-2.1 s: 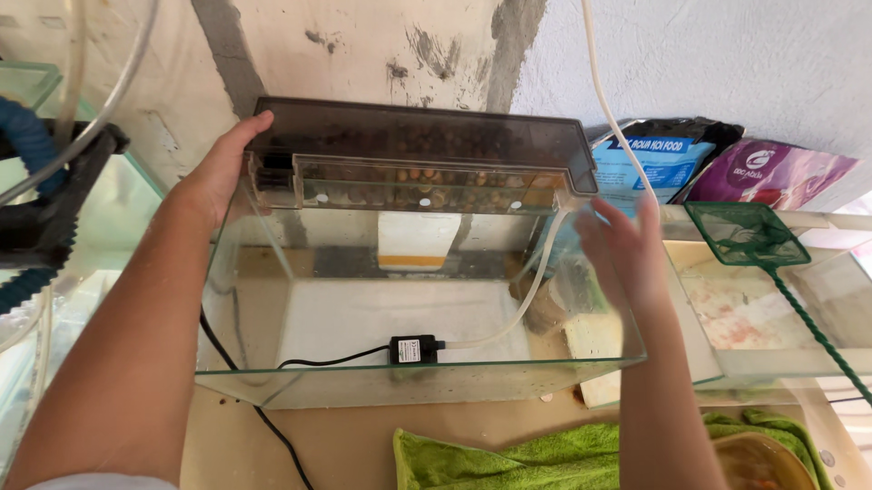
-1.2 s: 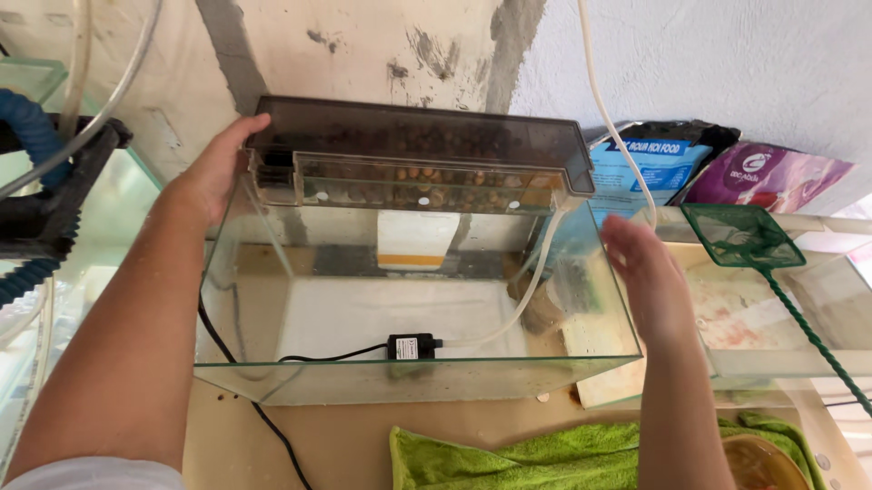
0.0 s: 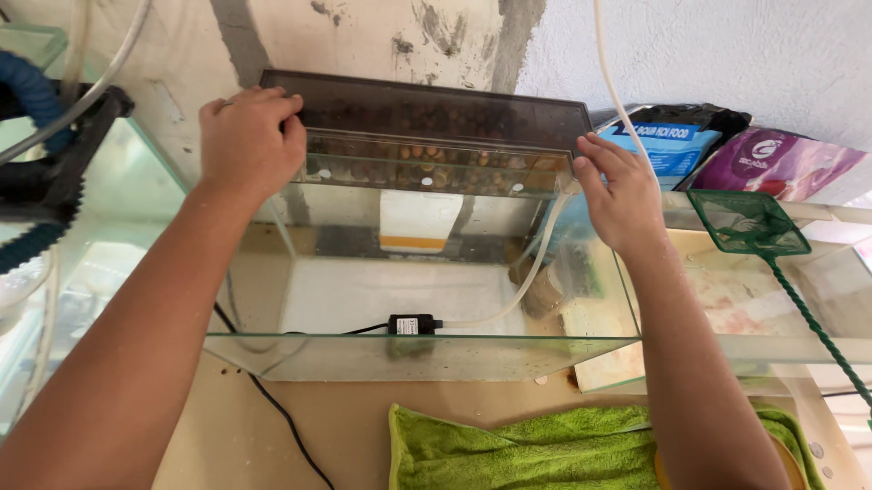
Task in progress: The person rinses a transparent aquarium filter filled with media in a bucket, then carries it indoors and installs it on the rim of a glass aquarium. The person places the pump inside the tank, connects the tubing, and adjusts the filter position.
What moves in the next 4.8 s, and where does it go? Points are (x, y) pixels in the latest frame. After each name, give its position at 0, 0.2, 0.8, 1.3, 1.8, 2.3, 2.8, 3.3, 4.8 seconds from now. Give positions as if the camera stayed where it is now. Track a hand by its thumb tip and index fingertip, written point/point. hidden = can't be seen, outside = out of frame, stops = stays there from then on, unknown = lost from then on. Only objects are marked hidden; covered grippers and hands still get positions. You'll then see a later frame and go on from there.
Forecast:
dark translucent filter box: (425, 133) (425, 140) (438, 180) stops
empty glass aquarium: (420, 269) (420, 272) (422, 291) stops
black power cord with plug: (255, 381) (255, 381) (255, 381) (155, 448) (286, 488) (286, 488) (286, 488) (286, 488) (278, 471)
green towel: (565, 449) (565, 449) (565, 449) (585, 467) (592, 467) (583, 469) (587, 469) (566, 463) (502, 482)
yellow dipper with goldfish: (783, 465) (783, 465) (783, 465) (783, 465) (783, 465) (783, 465) outside outside (734, 465)
left hand: (290, 121)/(296, 107) (293, 118)/(299, 99) (149, 290)/(145, 259) (120, 331)/(118, 325) (349, 484)/(313, 465) outside/(565, 457) outside/(566, 458) outside/(642, 471) outside
right hand: (582, 162)/(581, 143) (577, 163)/(580, 143) (491, 389)/(477, 369) outside/(463, 479) (525, 482)/(519, 464) outside outside outside outside/(575, 435)

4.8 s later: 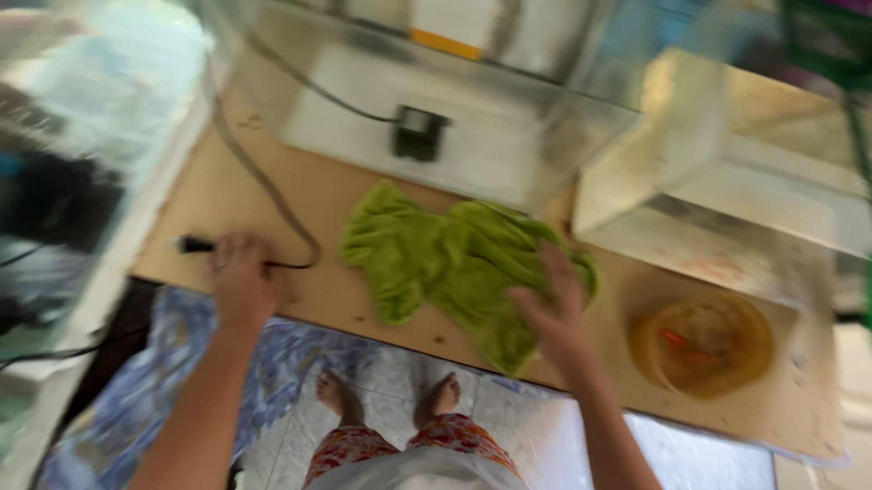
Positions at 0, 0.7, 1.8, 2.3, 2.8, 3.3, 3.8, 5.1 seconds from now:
black power cord with plug: (266, 188) outside (60, 71) (252, 126) (285, 147) (262, 139) outside outside
green towel: (463, 272) (264, 189) (264, 238) (358, 261) (349, 260) (352, 255) (408, 254) (408, 254)
left hand: (273, 269)/(267, 251) (28, 181)/(33, 160) (85, 136)/(111, 124) (312, 166)/(333, 166) (375, 205)/(369, 210) (320, 210)/(337, 210) (245, 99)/(195, 52) outside
right hand: (520, 300)/(546, 256) (221, 201)/(225, 172) (229, 268)/(234, 231) (386, 273)/(394, 237) (419, 242)/(411, 228) (394, 249)/(397, 221) (593, 250)/(603, 234) outside

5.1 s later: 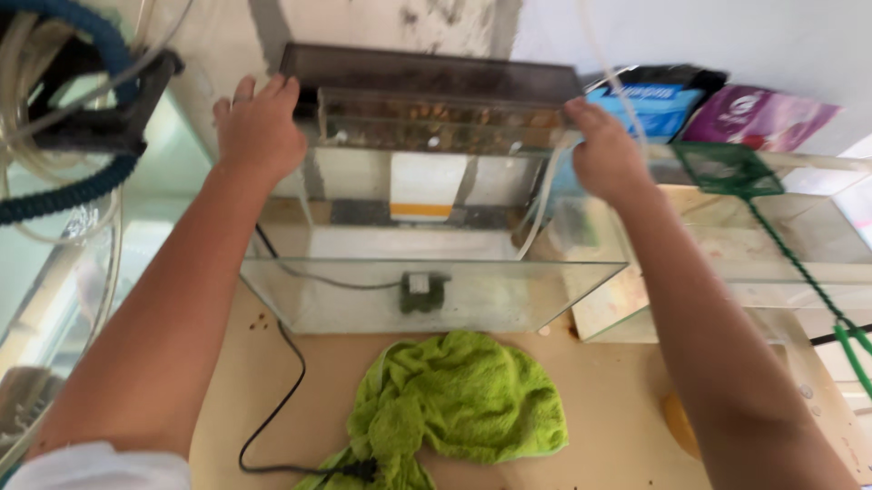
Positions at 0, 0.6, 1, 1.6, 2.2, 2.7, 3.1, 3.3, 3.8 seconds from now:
dark translucent filter box: (433, 101) (429, 119) stops
small black water pump: (422, 290) (422, 290) (422, 290) (430, 290) (455, 296) (467, 293) stops
left hand: (286, 131)/(289, 85) (371, 229)/(364, 213) (408, 256)/(409, 241) (410, 308)/(407, 301) (439, 316)/(439, 301) (456, 316)/(444, 304) (458, 319)/(444, 308) (460, 320)/(444, 309) (460, 320)/(451, 303)
right hand: (585, 147)/(570, 107) (446, 211)/(434, 208) (579, 161)/(573, 154) (541, 236)/(539, 225) (552, 224)/(543, 215) (573, 215)/(555, 196) (591, 196)/(576, 174) (583, 192)/(574, 175) (578, 198)/(568, 178)

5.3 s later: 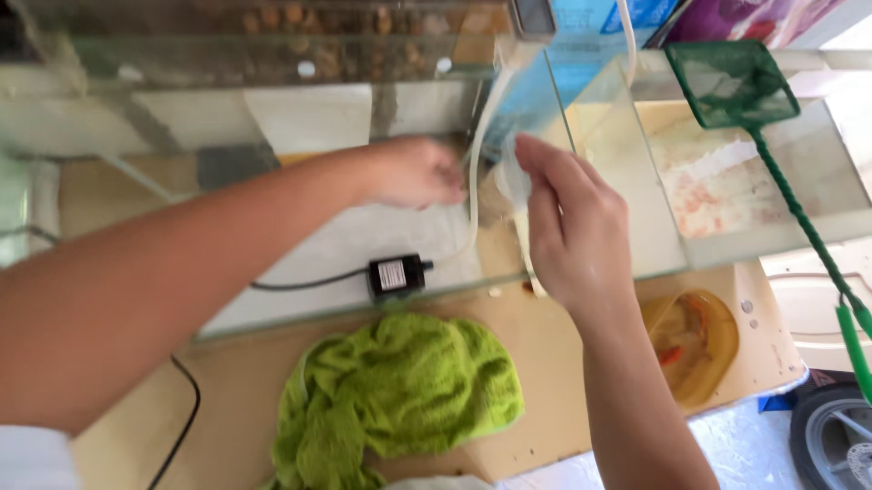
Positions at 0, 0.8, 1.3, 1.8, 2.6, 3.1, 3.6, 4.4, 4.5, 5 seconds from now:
translucent white pump tube: (474, 170) (474, 170) (474, 170) (461, 171) (443, 146) stops
left hand: (458, 198)/(452, 194) (372, 245)/(355, 230) (419, 237)/(425, 240) (447, 275)/(439, 271) (419, 297)/(427, 264) (409, 302)/(424, 261) (413, 293)/(424, 261) (417, 296)/(423, 270) stops
right hand: (546, 176)/(526, 143) (526, 198)/(511, 175) (529, 221)/(511, 206) (537, 202)/(532, 205) (532, 204)/(524, 193) (534, 206)/(527, 191) (531, 201)/(521, 187) (533, 211)/(520, 192) stops

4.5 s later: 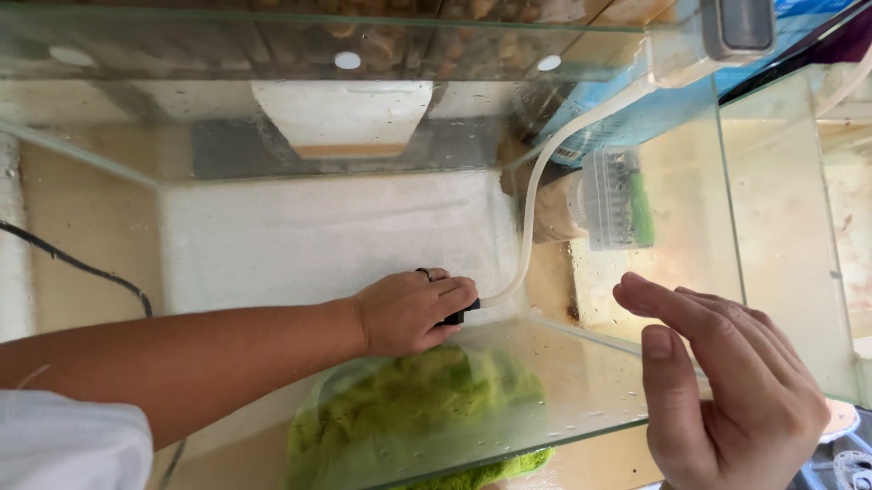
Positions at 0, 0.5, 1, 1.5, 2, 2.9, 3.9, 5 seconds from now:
small black water pump: (447, 313) (448, 315) (448, 316) (450, 295) (443, 239) (441, 265) (403, 293) (439, 310)
translucent white pump tube: (531, 191) (531, 191) (531, 191) (531, 191) (548, 142) (576, 138) (547, 185) (541, 181)
left hand: (453, 331)/(464, 302) (457, 330)/(465, 304) (457, 331)/(473, 303) (435, 320)/(430, 294) (429, 266)/(423, 232) (423, 287)/(428, 252) (481, 312)/(462, 309) (429, 344)/(432, 315)
right hand: (662, 321)/(643, 286) (652, 319)/(642, 287) (649, 317)/(639, 291) (510, 286)/(541, 282) (450, 253)/(487, 243) (527, 234)/(526, 218) (623, 314)/(625, 284) (487, 312)/(499, 310)

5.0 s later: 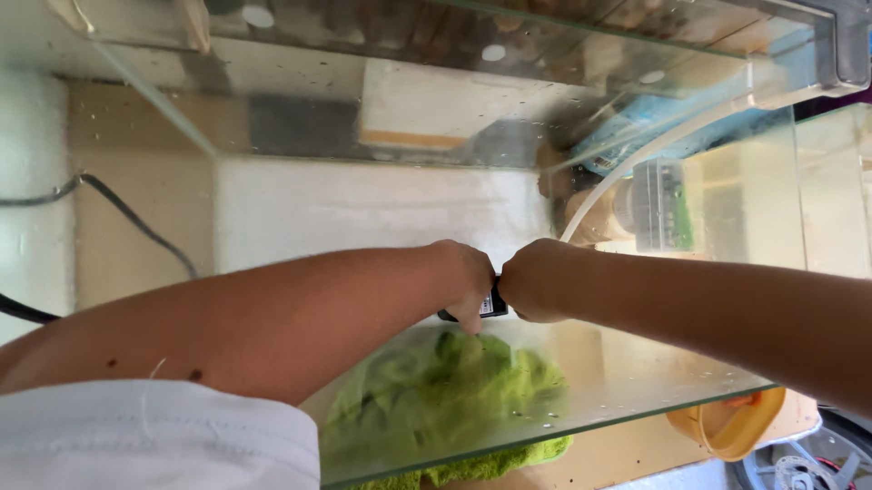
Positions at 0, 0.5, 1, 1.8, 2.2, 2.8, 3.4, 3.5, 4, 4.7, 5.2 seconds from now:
small black water pump: (480, 299) (478, 300) (479, 299) (465, 299) (465, 299) (465, 299) (477, 298) (469, 306) (459, 302) (459, 302) (486, 298)
translucent white pump tube: (606, 182) (598, 183) (623, 174) (618, 189) (626, 173) (669, 192) (669, 192) (669, 192) (638, 193) (624, 193) (628, 194)
left hand: (468, 332)/(467, 305) (469, 333)/(463, 304) (469, 334)/(458, 302) (527, 273)/(503, 252) (504, 228)/(505, 217) (495, 255)/(485, 248) (454, 328)/(467, 285) (444, 326)/(459, 288) (491, 303)/(480, 285) (521, 297)/(501, 293) (502, 315)/(507, 283)
right hand: (527, 303)/(537, 302) (526, 298)/(528, 298) (532, 289)/(526, 284) (774, 283)/(764, 266) (762, 285)/(760, 264) (758, 287)/(759, 263) (746, 286)/(755, 263) (744, 286)/(753, 264) stops

